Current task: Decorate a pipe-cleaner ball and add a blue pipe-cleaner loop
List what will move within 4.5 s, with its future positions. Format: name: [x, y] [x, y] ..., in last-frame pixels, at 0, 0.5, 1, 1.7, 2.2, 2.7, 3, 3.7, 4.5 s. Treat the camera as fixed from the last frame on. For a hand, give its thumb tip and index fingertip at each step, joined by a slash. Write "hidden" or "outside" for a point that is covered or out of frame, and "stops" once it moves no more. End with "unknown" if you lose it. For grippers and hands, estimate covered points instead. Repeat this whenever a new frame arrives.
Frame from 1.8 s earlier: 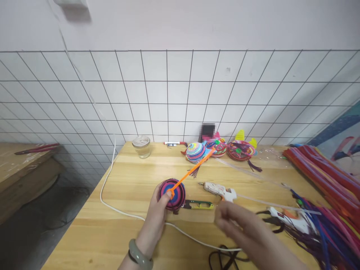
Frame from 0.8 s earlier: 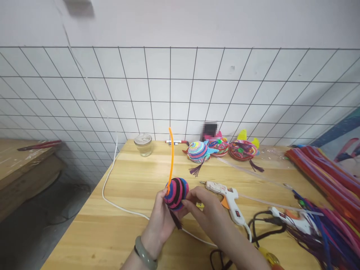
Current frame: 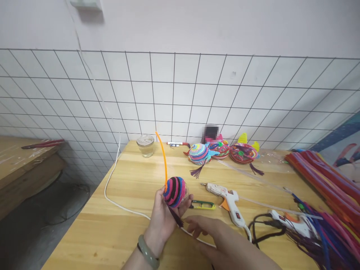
clear ball wrapped in striped pipe cleaners with orange stem: [175, 192] [181, 196] [172, 195] [190, 195] [196, 189] [170, 181] stops
blue pipe-cleaner tiger-head ornament: [200, 154] [200, 154] [200, 154] [200, 154] [200, 154] [200, 154] [198, 153] [188, 147] [191, 148]
left hand: [169, 188]/[182, 187] [173, 191]/[181, 185] [165, 188]/[183, 184] [176, 189]/[191, 205] [186, 200]/[177, 179] [167, 181]/[166, 175] [163, 180]/[161, 175] [164, 182]/[158, 177] [166, 182]/[160, 176]
right hand: [203, 245]/[187, 234] [211, 228]/[201, 222] [212, 228]/[204, 208] [193, 212]/[196, 180] [197, 202]/[206, 174] [199, 174]/[196, 156] [207, 155]/[205, 154] [184, 135]/[183, 129] [184, 137]/[184, 134]

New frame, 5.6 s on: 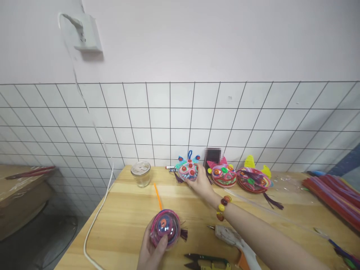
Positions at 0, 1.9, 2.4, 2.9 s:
clear ball wrapped in striped pipe cleaners with orange stem: [165, 229] [165, 229] [166, 231] [171, 237]
blue pipe-cleaner tiger-head ornament: [187, 170] [193, 169] [196, 170] [196, 170]
left hand: [163, 231]/[156, 219] [163, 230]/[159, 218] [167, 234]/[159, 219] [172, 241]/[161, 222]
right hand: [188, 178]/[194, 163] [202, 173]/[201, 168] outside outside

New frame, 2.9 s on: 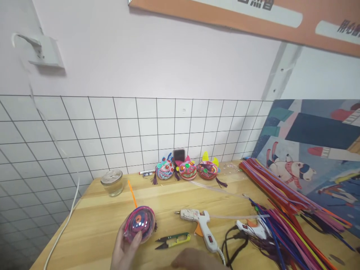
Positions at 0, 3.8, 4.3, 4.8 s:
right hand: [187, 256]/[182, 243] [189, 177]/[192, 163] [189, 176]/[193, 164] [192, 178]/[195, 165]

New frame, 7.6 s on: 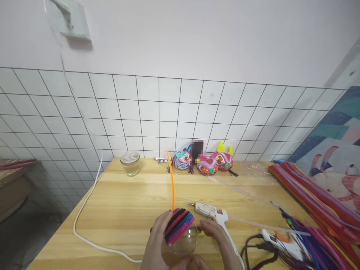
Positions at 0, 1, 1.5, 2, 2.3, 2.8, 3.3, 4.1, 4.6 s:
clear ball wrapped in striped pipe cleaners with orange stem: [181, 232] [189, 239] [194, 242] [190, 240] [183, 230] [168, 216] [148, 208] [173, 244] [162, 217]
left hand: [186, 251]/[171, 214] [189, 267]/[178, 217] outside/[174, 219] [189, 269]/[183, 221] [185, 251]/[175, 211] [172, 232]/[160, 203] [135, 209]/[155, 202] [154, 229]/[171, 228] [146, 221]/[158, 210]

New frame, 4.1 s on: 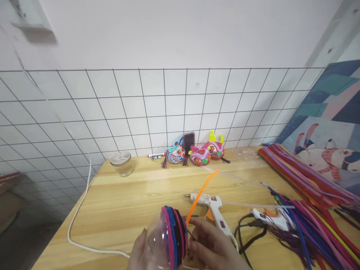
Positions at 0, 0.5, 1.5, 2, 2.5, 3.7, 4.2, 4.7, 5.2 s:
clear ball wrapped in striped pipe cleaners with orange stem: [166, 238] [155, 214] [134, 204] [135, 204] [136, 204] stops
left hand: [147, 227]/[163, 224] [137, 221]/[149, 208] [130, 208]/[132, 199] [131, 207]/[132, 198] [132, 206]/[133, 200] stops
right hand: [191, 244]/[181, 223] [191, 230]/[189, 218] [215, 216]/[223, 227] [213, 217]/[224, 229] [212, 218]/[223, 228] [211, 215]/[223, 226] stops

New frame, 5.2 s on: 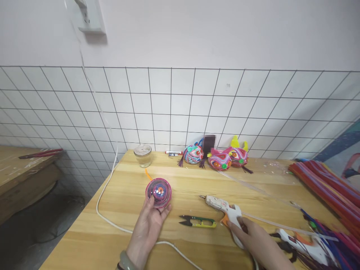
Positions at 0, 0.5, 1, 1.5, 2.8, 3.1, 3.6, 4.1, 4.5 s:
clear ball wrapped in striped pipe cleaners with orange stem: [159, 193] [159, 194] [159, 194] [158, 194] [159, 193] [159, 194] [165, 197] [170, 201] [174, 203]
left hand: [155, 195]/[156, 189] [156, 196]/[156, 190] [155, 195]/[156, 189] [155, 195]/[157, 190] [155, 196]/[157, 192] [155, 196]/[157, 191] [167, 205]/[163, 190] [179, 215]/[161, 189] [182, 219]/[168, 190]
right hand: [228, 222]/[241, 236] [229, 221]/[241, 235] [228, 221]/[241, 235] [229, 221]/[240, 234] [230, 220]/[239, 232] [229, 220]/[239, 233] [229, 220]/[238, 234] [232, 221]/[235, 225] [231, 216]/[233, 212]

